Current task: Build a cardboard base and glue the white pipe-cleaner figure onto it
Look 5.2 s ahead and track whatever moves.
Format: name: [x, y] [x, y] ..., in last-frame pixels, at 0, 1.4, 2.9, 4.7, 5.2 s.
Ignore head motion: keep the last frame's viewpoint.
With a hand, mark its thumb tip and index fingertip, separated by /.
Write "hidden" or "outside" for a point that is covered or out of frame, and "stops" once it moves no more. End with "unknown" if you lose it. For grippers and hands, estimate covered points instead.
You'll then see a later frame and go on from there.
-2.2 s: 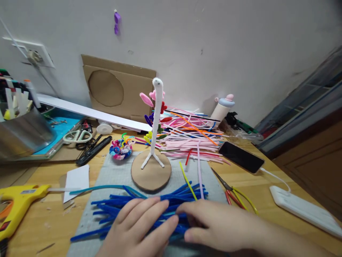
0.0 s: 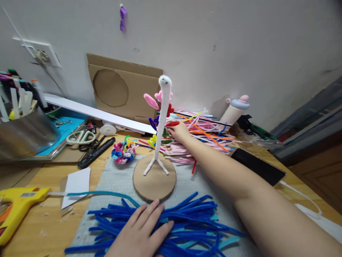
left hand: [154, 252]/[173, 222] [154, 251]/[173, 222] outside/[176, 233] [159, 252]/[175, 228] [156, 252]/[174, 227]
right hand: [168, 130]/[167, 130] [170, 129]/[169, 130] [222, 206]/[211, 216] unknown

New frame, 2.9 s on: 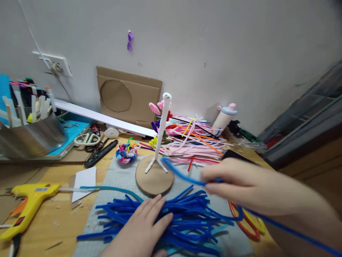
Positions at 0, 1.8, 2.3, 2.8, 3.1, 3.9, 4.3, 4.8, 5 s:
bunch of bent dark blue pipe cleaners: hidden hidden hidden [259, 101] [220, 108] [203, 122] [203, 134] [203, 137] [203, 137]
left hand: [160, 247]/[175, 219] [160, 237]/[174, 216] [158, 239]/[173, 216] [158, 238]/[174, 215] [158, 237]/[174, 215] [158, 239]/[173, 215] [158, 238]/[174, 215] [158, 238]/[173, 215] [156, 240]/[172, 216]

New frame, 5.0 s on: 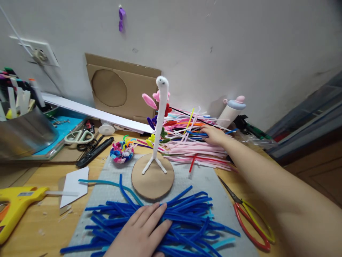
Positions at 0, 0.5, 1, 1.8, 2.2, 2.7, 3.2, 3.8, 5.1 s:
bunch of bent dark blue pipe cleaners: [206, 134] [208, 126] [211, 129] [214, 131] [215, 131] [212, 133] [216, 131] [213, 133] [279, 139]
left hand: [153, 250]/[170, 224] [153, 250]/[171, 223] [152, 251]/[171, 223] [153, 248]/[171, 223] [155, 246]/[171, 222] [156, 245]/[172, 221] [155, 246]/[172, 222] [155, 247]/[171, 222] [159, 251]/[178, 228]
right hand: [203, 139]/[199, 135] [206, 136]/[201, 134] [206, 134]/[205, 132] [212, 134]/[209, 132] [216, 133]/[209, 127] [209, 139]/[205, 135] [215, 134]/[211, 132] [210, 137]/[208, 133] [284, 159]/[289, 156]

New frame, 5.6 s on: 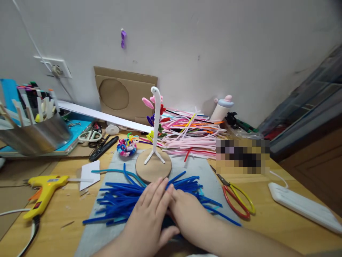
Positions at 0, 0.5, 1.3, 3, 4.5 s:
bunch of light pink pipe cleaners: [190, 145] [190, 145] [186, 129] [187, 132] [189, 138]
left hand: [174, 224]/[172, 188] [168, 230]/[171, 187] [164, 221]/[171, 189] stops
right hand: [167, 209]/[160, 198] [221, 148]/[211, 143] [202, 134]/[192, 132] [205, 139]/[205, 137] [238, 92]/[241, 91]

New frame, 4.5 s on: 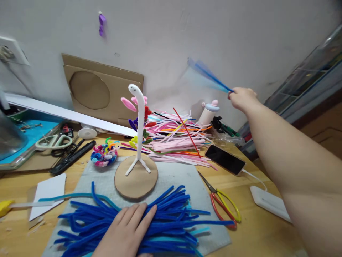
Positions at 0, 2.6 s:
left hand: [145, 253]/[157, 209] outside/[157, 206]
right hand: [224, 98]/[228, 97] [172, 250]/[162, 234]

